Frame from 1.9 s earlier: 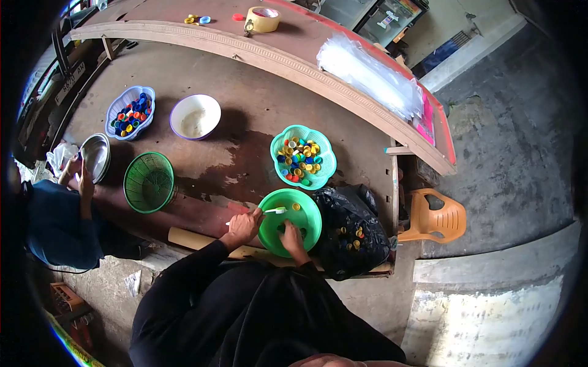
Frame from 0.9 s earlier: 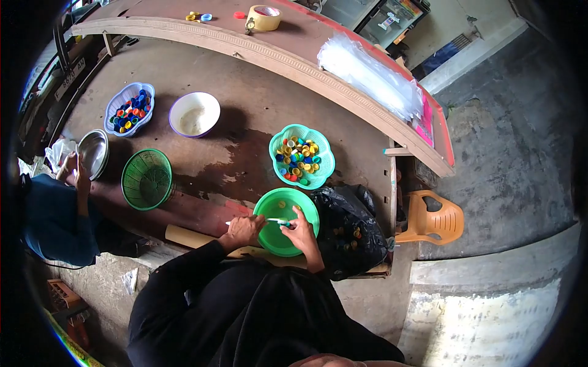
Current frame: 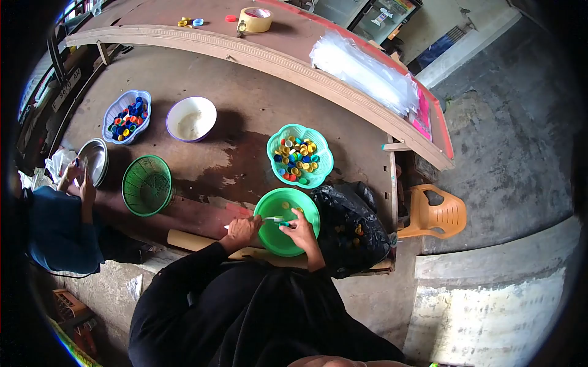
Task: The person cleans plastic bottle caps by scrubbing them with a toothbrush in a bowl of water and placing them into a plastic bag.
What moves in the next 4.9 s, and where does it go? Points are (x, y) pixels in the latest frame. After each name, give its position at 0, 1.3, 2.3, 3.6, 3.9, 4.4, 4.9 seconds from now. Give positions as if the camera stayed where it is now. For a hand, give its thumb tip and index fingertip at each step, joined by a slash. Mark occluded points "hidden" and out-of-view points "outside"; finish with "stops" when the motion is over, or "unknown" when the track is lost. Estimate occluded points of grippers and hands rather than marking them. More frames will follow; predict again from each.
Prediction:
teal bottle cap: (284, 225) (285, 224) (297, 185) hidden hidden hidden hidden
right hand: (280, 227)/(293, 208) (285, 223)/(283, 225) (300, 182)/(297, 181) (284, 225)/(293, 213) (283, 226)/(293, 216) (277, 229)/(286, 216) (283, 228)/(293, 215)

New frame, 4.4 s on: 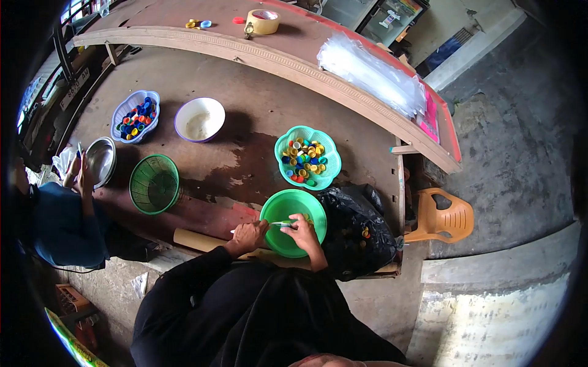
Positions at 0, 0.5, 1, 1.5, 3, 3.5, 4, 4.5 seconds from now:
teal bottle cap: (288, 226) (291, 226) (294, 219) (290, 227) (291, 239) hidden hidden hidden
yellow bottle cap: hidden hidden hidden hidden hidden (308, 234) (302, 230) (295, 227)
right hand: (283, 230)/(293, 217) (289, 229)/(300, 216) (296, 219)/(300, 216) (297, 221)/(287, 223) (289, 231)/(291, 231) (320, 171)/(318, 171) (302, 231)/(305, 224) (288, 231)/(292, 217)

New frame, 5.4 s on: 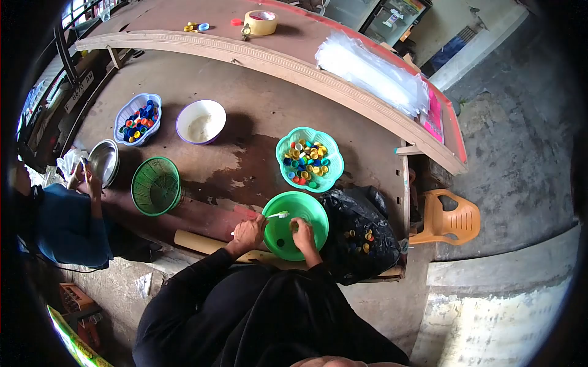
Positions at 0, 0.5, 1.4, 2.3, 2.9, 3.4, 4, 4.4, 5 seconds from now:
yellow bottle cap: (295, 227) (295, 223) (295, 230) (294, 221) (293, 223) (298, 230) (300, 246) stops
right hand: (293, 227)/(293, 220) (297, 225)/(297, 221) (297, 230)/(295, 224) (295, 224)/(297, 219) (294, 226)/(295, 220) (294, 229)/(299, 225) (295, 243)/(299, 238) stops

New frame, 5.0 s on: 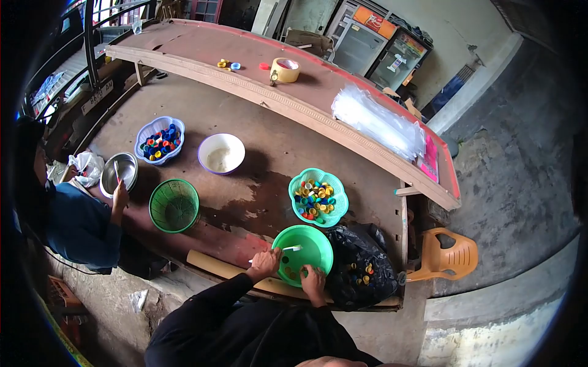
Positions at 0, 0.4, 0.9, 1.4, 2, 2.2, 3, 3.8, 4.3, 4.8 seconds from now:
white toothbrush: (280, 250) (280, 250) (291, 257) (287, 251) (286, 254) (284, 254) (285, 256) (287, 257) (283, 250) (291, 258)
yellow bottle cap: (304, 272) (308, 266) (310, 256) (315, 250) (309, 252) (307, 250) (305, 250) (309, 254) (305, 256) (310, 253)
left hand: (282, 254)/(275, 254) (281, 251)/(275, 250) (293, 260)/(286, 259) (289, 254)/(283, 253) (287, 258)/(281, 258) (285, 258)/(280, 257) (288, 260)/(282, 259) (287, 261)/(281, 261) (283, 254)/(278, 255) (292, 263)/(286, 263)
right hand: (301, 272)/(305, 267) (305, 265)/(308, 260) (312, 258)/(312, 255) (313, 251)/(315, 248) (307, 253)/(308, 249) (307, 252)/(308, 248) (306, 253)/(307, 248) (306, 258)/(310, 251) (304, 258)/(304, 252) (311, 258)/(311, 252)

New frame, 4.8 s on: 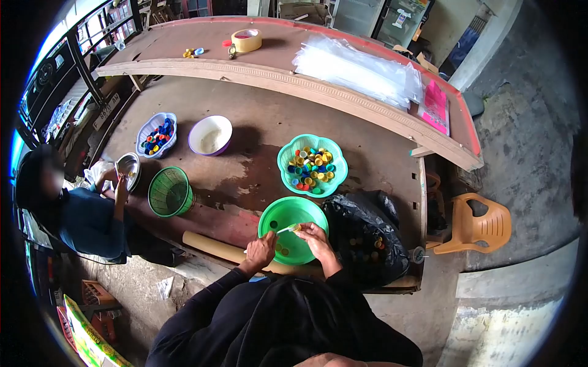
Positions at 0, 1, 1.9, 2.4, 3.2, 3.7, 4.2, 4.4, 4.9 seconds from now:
yellow bottle cap: (297, 228) (313, 190) hidden hidden hidden hidden hidden hidden hidden
yellow bottle cap: hidden hidden (294, 239) (295, 231) stops
right hand: (298, 233)/(298, 226) (310, 196)/(316, 185) (295, 239)/(292, 235) (297, 232)/(294, 228) (297, 227)/(295, 227) (297, 227)/(294, 228) (295, 228)/(294, 228) (289, 233)/(294, 225) (290, 235)/(299, 217)

